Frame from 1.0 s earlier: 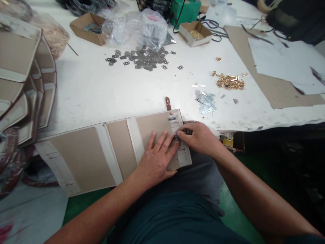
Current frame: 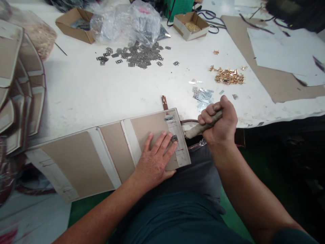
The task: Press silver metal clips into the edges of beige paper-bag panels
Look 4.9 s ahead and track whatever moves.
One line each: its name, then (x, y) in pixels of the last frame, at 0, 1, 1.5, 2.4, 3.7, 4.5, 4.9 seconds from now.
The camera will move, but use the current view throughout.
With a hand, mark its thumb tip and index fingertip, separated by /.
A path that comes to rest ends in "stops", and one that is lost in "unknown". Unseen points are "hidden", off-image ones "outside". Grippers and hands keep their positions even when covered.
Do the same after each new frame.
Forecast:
tape-wrapped metal hand tool: (202, 126) (190, 124) (194, 127) (186, 137) (192, 130) (190, 128) (176, 134)
left hand: (177, 171)/(177, 143) (176, 165)/(177, 146) (176, 166)/(177, 145) (177, 168)/(176, 144) (172, 173)/(177, 139) (172, 176)/(177, 143) (171, 177)/(177, 144)
right hand: (223, 94)/(217, 111) (212, 95)/(205, 113) (215, 100)/(206, 120) (179, 138)/(173, 139) (212, 100)/(206, 121) (209, 100)/(203, 119) (178, 108)/(179, 128)

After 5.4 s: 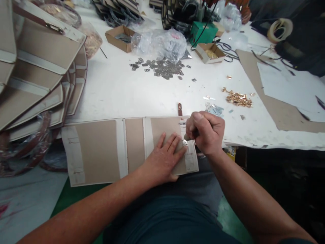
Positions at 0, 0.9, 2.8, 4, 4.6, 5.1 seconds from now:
beige bag panel with handles: (134, 148) (134, 155) hidden (212, 154) (207, 157) (219, 162)
tape-wrapped metal hand tool: (192, 133) (222, 161) hidden (174, 128) (165, 135) (183, 129)
left hand: (179, 178)/(187, 148) (183, 178)/(187, 157) unknown
right hand: (193, 116)/(192, 135) (234, 140)/(230, 156) unknown

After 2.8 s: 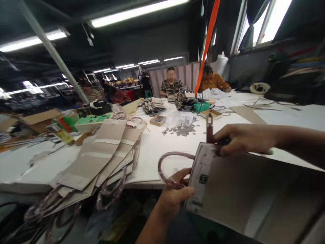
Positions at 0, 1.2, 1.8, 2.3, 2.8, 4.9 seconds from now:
beige bag panel with handles: (269, 200) (233, 182) (229, 185) (245, 192) (244, 190) (237, 184)
tape-wrapped metal hand tool: (221, 142) (196, 161) (192, 165) (207, 167) (225, 176) hidden
left hand: (194, 186)/(196, 170) (196, 178)/(196, 183) (196, 180)/(195, 184) (198, 184)/(197, 188) (188, 176)/(187, 163) (201, 172)/(199, 161)
right hand: (216, 153)/(215, 149) (195, 151)/(200, 164) (190, 155)/(198, 169) (203, 169)/(203, 167) (200, 166)/(200, 169) (231, 149)/(231, 153)

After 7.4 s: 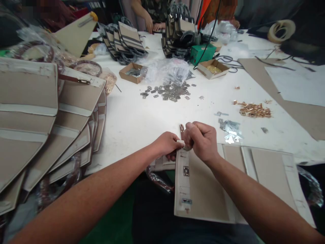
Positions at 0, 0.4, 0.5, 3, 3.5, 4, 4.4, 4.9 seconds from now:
beige bag panel with handles: (236, 184) (242, 185) (240, 184) hidden hidden outside stops
tape-wrapped metal hand tool: (189, 143) (184, 145) (183, 146) hidden hidden (261, 193) hidden hidden
beige bag panel with handles: (21, 122) (21, 122) (21, 122) outside outside (73, 152) (155, 173) (155, 156)
left hand: (185, 147)/(181, 150) (185, 146)/(181, 150) (185, 146)/(181, 150) (43, 110)/(1, 102) (40, 97)/(36, 96) unknown
right hand: (194, 121)/(198, 142) (170, 128)/(183, 145) (174, 126)/(186, 143) unknown

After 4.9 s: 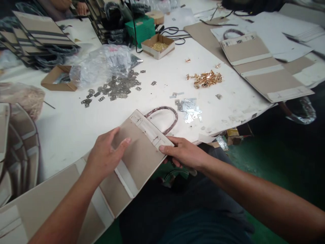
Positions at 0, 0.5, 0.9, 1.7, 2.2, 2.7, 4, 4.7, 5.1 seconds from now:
tape-wrapped metal hand tool: hidden hidden hidden (187, 174) (208, 214) hidden hidden (184, 156) (184, 156)
beige bag panel with handles: (96, 183) (105, 180) (107, 182) (103, 193) (106, 224) (115, 226) (108, 207) (107, 208) (110, 212)
left hand: (127, 140)/(120, 128) (129, 127)/(125, 127) (125, 126)/(128, 123) (120, 124)/(125, 112) (139, 142)/(143, 130) (141, 147)/(147, 138) (157, 167)/(149, 148) stops
right hand: (159, 148)/(155, 147) (159, 148)/(157, 149) (162, 148)/(159, 148) (161, 151)/(166, 159) (170, 186)/(177, 194) (178, 177)/(176, 168) (163, 153)/(155, 143) (183, 131)/(182, 126) (200, 122)/(199, 122)

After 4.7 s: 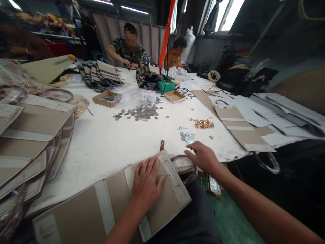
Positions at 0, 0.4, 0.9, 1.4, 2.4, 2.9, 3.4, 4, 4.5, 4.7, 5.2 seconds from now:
beige bag panel with handles: (117, 200) (117, 205) (119, 211) (119, 211) (119, 210) (119, 206) (119, 200) (115, 196) (118, 185) (119, 181) (126, 177)
small silver metal clip: hidden hidden (194, 151) (160, 161) stops
left hand: (162, 176)/(159, 159) (162, 177)/(158, 160) (164, 179)/(159, 161) (164, 179)/(158, 161) (165, 178)/(164, 165) (166, 174)/(164, 165) (166, 173)/(164, 164) (160, 173)/(162, 164) unknown
right hand: (185, 153)/(185, 150) (198, 151)/(197, 152) (199, 152)/(199, 153) (168, 159)/(165, 160) (171, 170)/(171, 170) (176, 180)/(177, 172) (176, 180)/(176, 174) (174, 181)/(172, 183) unknown

